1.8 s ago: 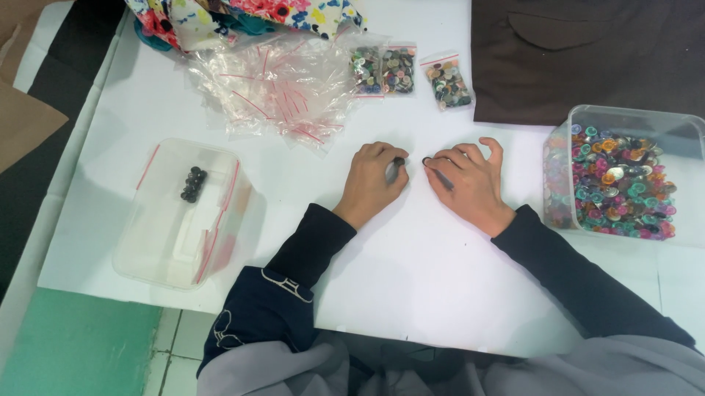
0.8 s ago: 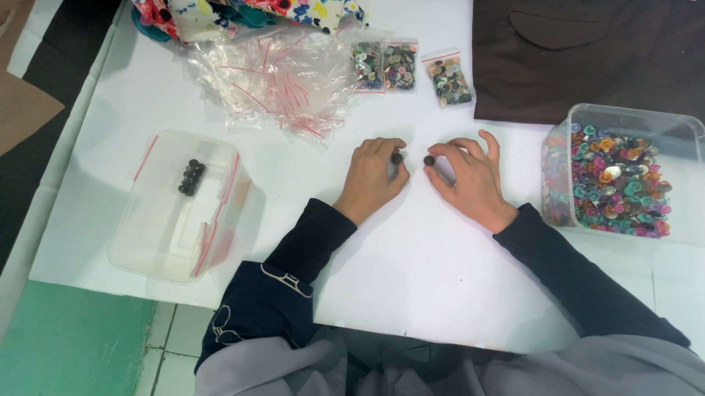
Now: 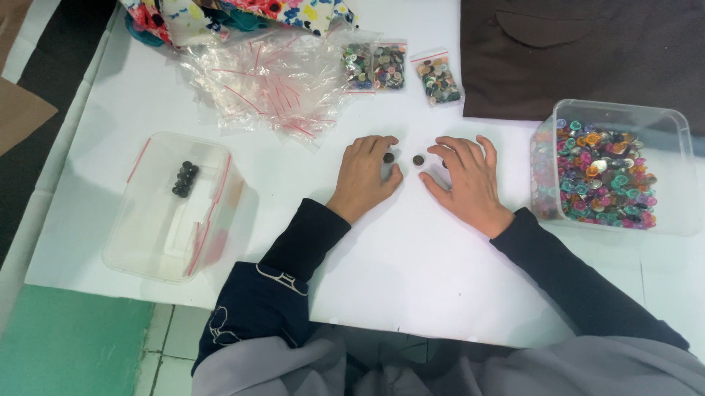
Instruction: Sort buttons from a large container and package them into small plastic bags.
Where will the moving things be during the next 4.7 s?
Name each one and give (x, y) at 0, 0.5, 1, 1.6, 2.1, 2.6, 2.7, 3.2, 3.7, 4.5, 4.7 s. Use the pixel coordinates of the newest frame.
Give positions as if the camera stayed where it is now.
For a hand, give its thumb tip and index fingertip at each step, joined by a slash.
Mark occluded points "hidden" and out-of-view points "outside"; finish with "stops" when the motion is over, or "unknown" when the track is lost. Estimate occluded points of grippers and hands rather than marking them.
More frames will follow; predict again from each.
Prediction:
left hand: (394, 167)/(396, 142) (541, 192)/(548, 165) (566, 189)/(569, 182) (560, 183)/(580, 164) (563, 184)/(573, 172) (565, 186)/(577, 184) (571, 185)/(574, 182) (571, 183)/(569, 180) (573, 179)/(568, 181) (578, 185)/(580, 183) (584, 179)/(583, 179)
right hand: (422, 173)/(430, 148) (555, 195)/(572, 157) (587, 204)/(591, 167) (625, 186)/(614, 163) (592, 210)/(598, 177) (627, 184)/(626, 160) (631, 179)/(626, 161) (601, 185)/(601, 170) (600, 188)/(596, 178) (606, 191)/(606, 188) (616, 184)/(620, 183)

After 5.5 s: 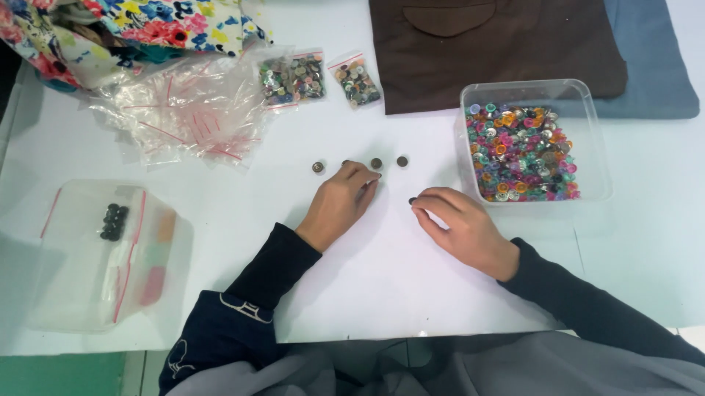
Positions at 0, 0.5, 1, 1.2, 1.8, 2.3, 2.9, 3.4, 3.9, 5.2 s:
dark brown round button: (413, 200) (402, 179) (406, 174) (403, 174) stops
left hand: (370, 185)/(376, 178) (378, 190)/(379, 183) (374, 185)/(376, 176) (373, 186)/(376, 177) (373, 185)/(376, 176) (378, 189)/(377, 176) (381, 183)/(382, 169) (511, 181)/(511, 159) (491, 153)/(488, 153) (494, 173)/(502, 144)
right hand: (415, 208)/(413, 206) (400, 186)/(402, 181) (405, 182)/(406, 176) (403, 184)/(402, 175) (404, 184)/(403, 175) (404, 185)/(404, 175) (405, 192)/(406, 174) (545, 152)/(539, 129) (520, 169)/(513, 146) (536, 189)/(527, 139)

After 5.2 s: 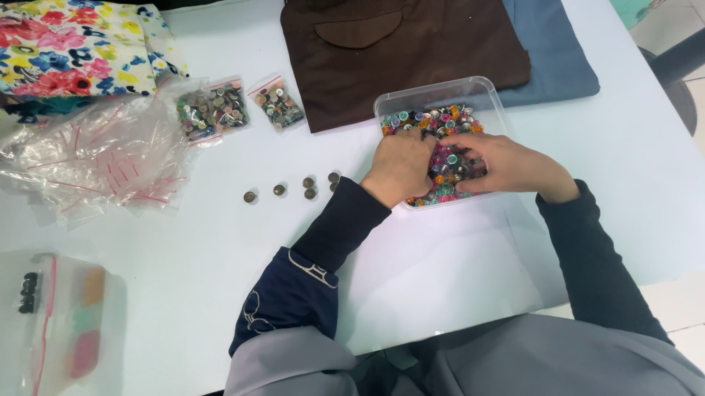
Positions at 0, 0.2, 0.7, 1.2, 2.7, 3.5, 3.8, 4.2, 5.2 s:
dark brown round button: hidden hidden hidden hidden hidden hidden (370, 160) (267, 204) (252, 209)
dark brown round button: hidden hidden hidden hidden hidden hidden (445, 139) (333, 205) (292, 194)
left hand: (424, 178)/(427, 149) (425, 171)/(429, 150) (433, 156)/(442, 125) (451, 162)/(449, 150) (456, 146)/(449, 140) (439, 139)/(436, 135) (369, 166)/(376, 157) (264, 209)/(264, 203) (247, 219)/(246, 213)
right hand: (458, 191)/(444, 143) (455, 177)/(446, 145) (457, 144)/(436, 121) (461, 152)/(441, 121) (460, 148)/(447, 133) (451, 156)/(445, 143) (449, 147)/(439, 136) (327, 210)/(319, 209) (285, 204)/(288, 200)

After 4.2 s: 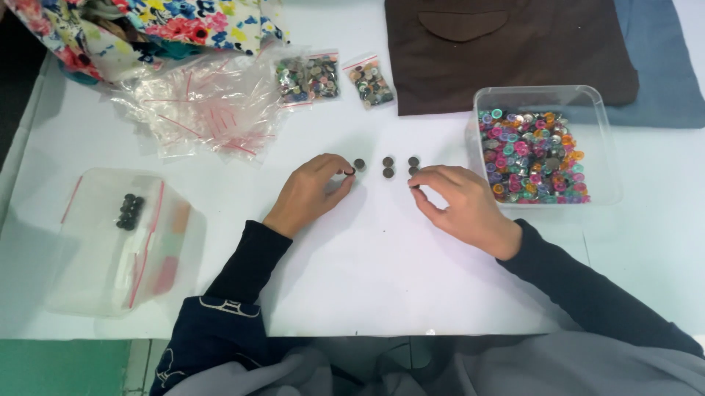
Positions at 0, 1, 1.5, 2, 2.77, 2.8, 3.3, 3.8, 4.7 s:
dark brown round button: (351, 173) (330, 177) (328, 177) (326, 177) (327, 176) (327, 176) (330, 174) stops
dark brown round button: (414, 186) (370, 171) (365, 174) (364, 174) (365, 174) (364, 174) (357, 174) stops
left hand: (349, 177)/(351, 171) (324, 185)/(325, 180) (323, 185)/(326, 177) (325, 185)/(324, 175) (327, 185)/(324, 175) (327, 186)/(325, 175) (339, 163)/(342, 151) (529, 182)/(528, 175) (517, 153)/(516, 145)
right hand: (415, 188)/(411, 184) (365, 177)/(368, 174) (362, 181)/(363, 179) (362, 181)/(363, 177) (361, 181)/(360, 177) (360, 181)/(360, 176) (434, 173)/(424, 154) (528, 192)/(525, 144) (559, 153)/(540, 137)

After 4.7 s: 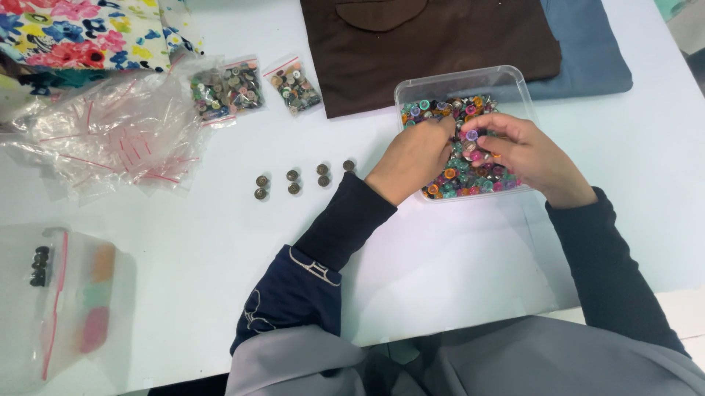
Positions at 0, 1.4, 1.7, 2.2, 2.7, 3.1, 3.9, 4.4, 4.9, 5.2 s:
dark brown round button: hidden hidden hidden (459, 127) (244, 147) (203, 196) (220, 196) (220, 200) (204, 206) (204, 206)
dark brown round button: hidden hidden (481, 139) (410, 151) (338, 164) (279, 174) (245, 184) (246, 186) hidden hidden
left hand: (445, 148)/(444, 139) (455, 137)/(461, 134) (458, 138)/(463, 143) (453, 132)/(459, 118) (264, 146)/(263, 131) (222, 194)/(217, 189) (242, 204)/(241, 200) (241, 202)/(239, 194) (206, 190)/(197, 180) (186, 192)/(180, 184)
right hand: (483, 143)/(464, 129) (482, 137)/(468, 131) (484, 126)/(468, 132) (475, 136)/(465, 127) (421, 133)/(427, 129) (284, 177)/(278, 176) (244, 187)/(243, 181) (245, 192)/(244, 184) (199, 183)/(194, 167) (187, 190)/(177, 172)

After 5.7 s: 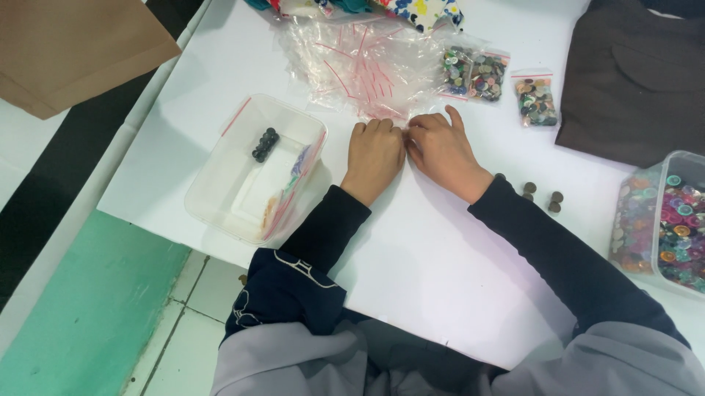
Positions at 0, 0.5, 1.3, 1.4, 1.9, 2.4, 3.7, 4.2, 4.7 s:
small clear zip bag with red strip: (394, 122) (404, 127) (443, 151) (447, 147) (448, 152) (445, 157) (434, 161) (430, 164) (408, 140)
left hand: (396, 142)/(393, 141) (407, 155)/(407, 141) (437, 149)/(432, 147) (433, 150)/(423, 152) (445, 143)/(445, 144) (449, 145)/(440, 147) (446, 133)/(450, 130) (438, 125)/(460, 136) (398, 99)/(427, 107)
right hand: (410, 144)/(409, 136) (423, 146)/(415, 130) (459, 137)/(455, 120) (452, 155)/(452, 128) (456, 144)/(452, 139) (463, 153)/(465, 133) (458, 168)/(445, 159) (461, 145)/(447, 134) (444, 166)/(437, 158)

